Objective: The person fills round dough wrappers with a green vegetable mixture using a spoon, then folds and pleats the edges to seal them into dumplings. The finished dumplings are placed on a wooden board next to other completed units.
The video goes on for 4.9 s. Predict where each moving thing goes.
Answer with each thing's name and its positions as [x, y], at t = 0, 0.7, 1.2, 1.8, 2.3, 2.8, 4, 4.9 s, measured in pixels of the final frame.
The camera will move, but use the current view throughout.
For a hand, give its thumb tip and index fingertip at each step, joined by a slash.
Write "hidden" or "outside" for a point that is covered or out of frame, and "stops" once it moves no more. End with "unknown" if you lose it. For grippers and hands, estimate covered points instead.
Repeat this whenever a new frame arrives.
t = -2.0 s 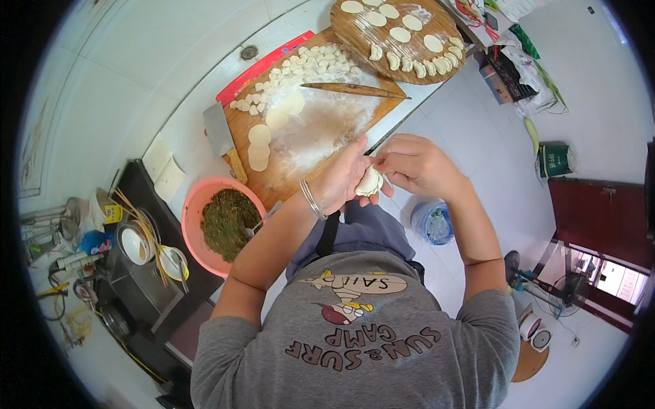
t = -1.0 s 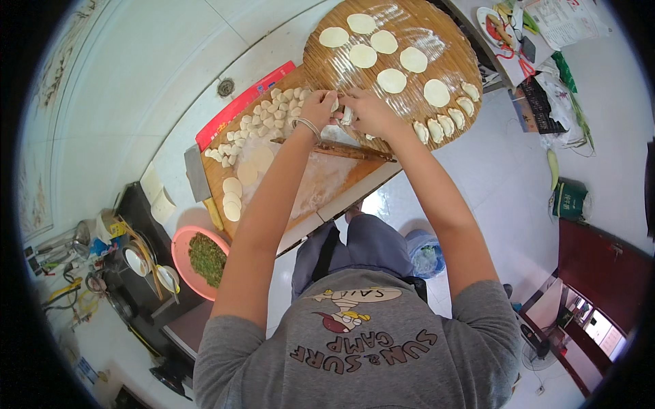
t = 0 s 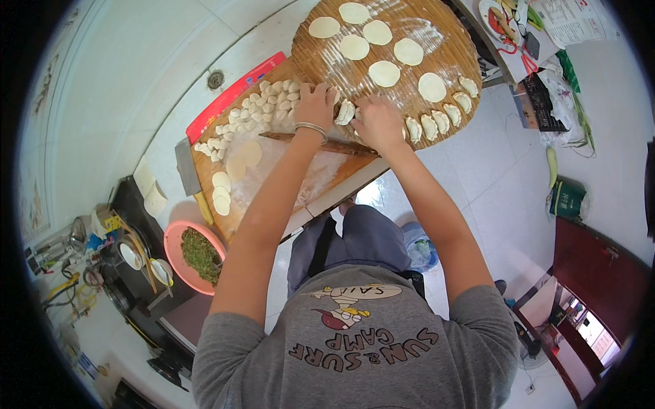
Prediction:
round dough wrapper: [222, 206] [222, 206] [224, 196] [209, 210] [191, 284] [199, 299] [195, 294] [195, 293]
metal spoon: [224, 262] [224, 262] [224, 262] [224, 262] [218, 262] [217, 275] [209, 282] [214, 280]
left hand: [335, 93]/[327, 88] [330, 114]/[320, 99] [228, 192]/[225, 186] [223, 206]/[220, 205] [192, 282]/[189, 270] [199, 295]/[199, 283] [187, 278]/[200, 270] [192, 274]/[200, 267]
right hand: [357, 120]/[362, 110] [371, 124]/[376, 120] [279, 204]/[281, 198] [271, 234]/[274, 229] [225, 256]/[226, 251] [220, 275]/[217, 272] [217, 277]/[216, 273] [227, 276]/[223, 274]

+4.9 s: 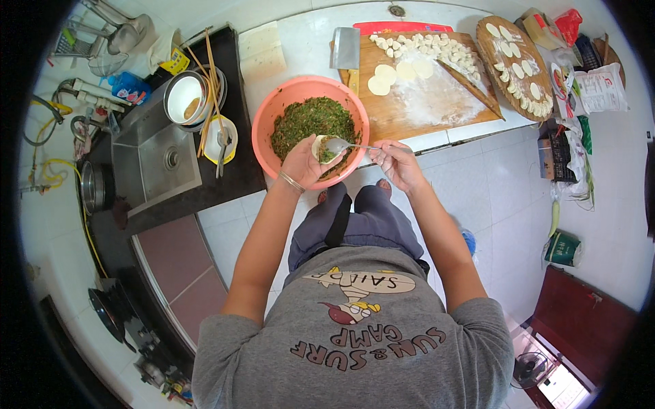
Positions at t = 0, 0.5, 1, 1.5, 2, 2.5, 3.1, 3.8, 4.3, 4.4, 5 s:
round dough wrapper: [326, 150] [321, 156] [314, 151] [313, 151] [313, 150] [314, 149] [314, 151] [323, 150] [323, 147] [322, 147] [312, 143]
metal spoon: [362, 146] [363, 146] [370, 138] [361, 145] [371, 137] [370, 138] [366, 139] [361, 137] [373, 133] [369, 137] [368, 137]
left hand: [314, 136]/[332, 133] [312, 143]/[325, 140] [303, 142]/[316, 138] [301, 141]/[315, 138] [302, 139]/[316, 135] [303, 139]/[317, 136] [306, 141]/[319, 139] [314, 139]/[327, 137] [311, 137]/[326, 133] [311, 137]/[326, 133] [299, 135]/[313, 131]
right hand: [387, 144]/[377, 144] [381, 145]/[372, 144] [385, 137]/[377, 138] [380, 143]/[373, 142] [389, 141]/[381, 138] [387, 139]/[379, 137] [388, 129]/[378, 134] [385, 129]/[374, 132] [396, 129]/[387, 132] [390, 134]/[382, 136] [375, 136]/[371, 138]

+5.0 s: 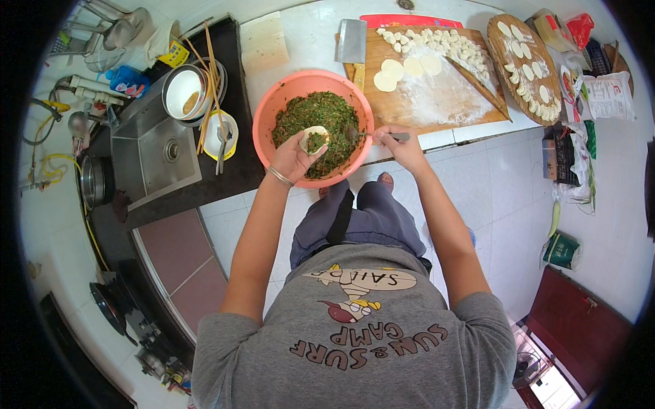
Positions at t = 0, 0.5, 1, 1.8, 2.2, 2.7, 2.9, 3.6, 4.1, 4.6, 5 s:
round dough wrapper: [314, 140] [313, 141] [314, 142] [314, 144] [314, 144] [321, 140] [327, 143] [328, 142] [328, 147] [329, 150] [319, 148]
right hand: [380, 135]/[375, 137] [395, 131]/[386, 132] [390, 138]/[382, 141] [389, 139]/[383, 141] [392, 137]/[384, 140] [386, 141]/[378, 145] [382, 135]/[373, 139] [377, 140]/[371, 140] [392, 126]/[383, 128] [395, 123]/[387, 127] [372, 133]/[368, 135]

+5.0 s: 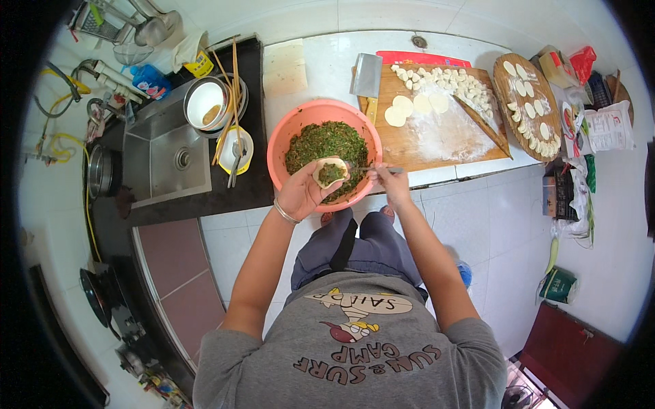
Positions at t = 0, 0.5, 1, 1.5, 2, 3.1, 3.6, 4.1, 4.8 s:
round dough wrapper: [331, 173] [334, 173] [341, 178] [334, 175] [305, 181] [333, 173] [309, 179] stops
left hand: [316, 162]/[337, 159] [318, 162]/[342, 158] [328, 166]/[348, 164] [320, 164]/[338, 159] [291, 173]/[309, 167] [315, 163]/[337, 158] [293, 171]/[313, 164] stops
right hand: [379, 164]/[375, 166] [369, 167]/[364, 169] [362, 169]/[363, 165] [367, 155]/[366, 147] [354, 161]/[347, 146] [356, 178]/[356, 170] [348, 166]/[352, 162] [349, 173]/[351, 171] [354, 174]/[355, 173]

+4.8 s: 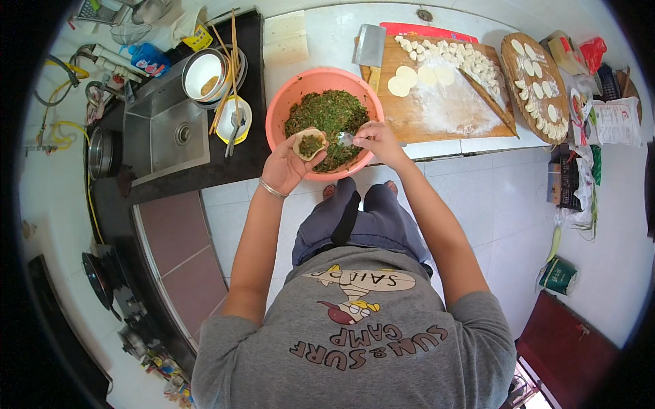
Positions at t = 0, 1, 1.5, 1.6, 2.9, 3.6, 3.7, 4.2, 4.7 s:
round dough wrapper: [309, 144] [352, 134] [375, 133] [378, 135] [506, 158] [507, 152] [510, 148] [510, 142] [514, 149]
left hand: [293, 136]/[314, 130] [335, 120]/[358, 118] [360, 118]/[384, 122] [364, 118]/[387, 122] [499, 137]/[509, 146] [506, 132]/[513, 139] [509, 128]/[515, 137] [509, 121]/[518, 134] [512, 130]/[517, 140]
right hand: [355, 143]/[355, 141] [375, 139]/[376, 133] [424, 119]/[405, 124] [423, 118]/[403, 126] [527, 148]/[518, 148] [532, 165]/[536, 155] [538, 165]/[542, 156] [538, 177]/[547, 170] [522, 172]/[529, 167]

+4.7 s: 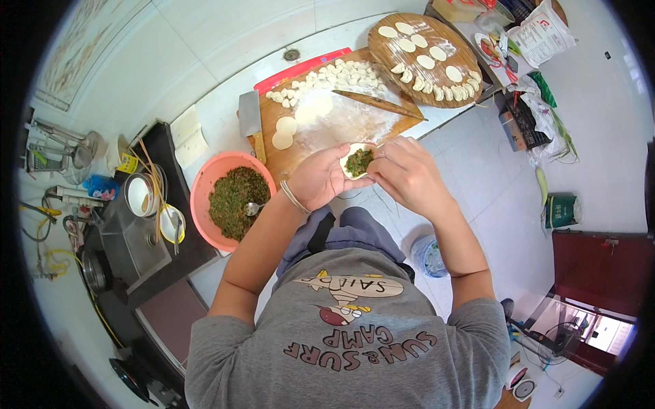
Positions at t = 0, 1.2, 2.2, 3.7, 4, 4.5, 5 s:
round dough wrapper: [358, 162] [359, 161] [367, 165] [366, 168] [366, 170] [372, 170] [375, 162]
left hand: [347, 144]/[370, 146] [350, 147]/[370, 148] [348, 148]/[374, 150] [353, 157]/[376, 156] [355, 161]/[375, 159] [358, 155]/[377, 155] [361, 147]/[388, 150]
right hand: [376, 179]/[378, 172] [376, 159]/[377, 148] [387, 168]/[392, 163] stops

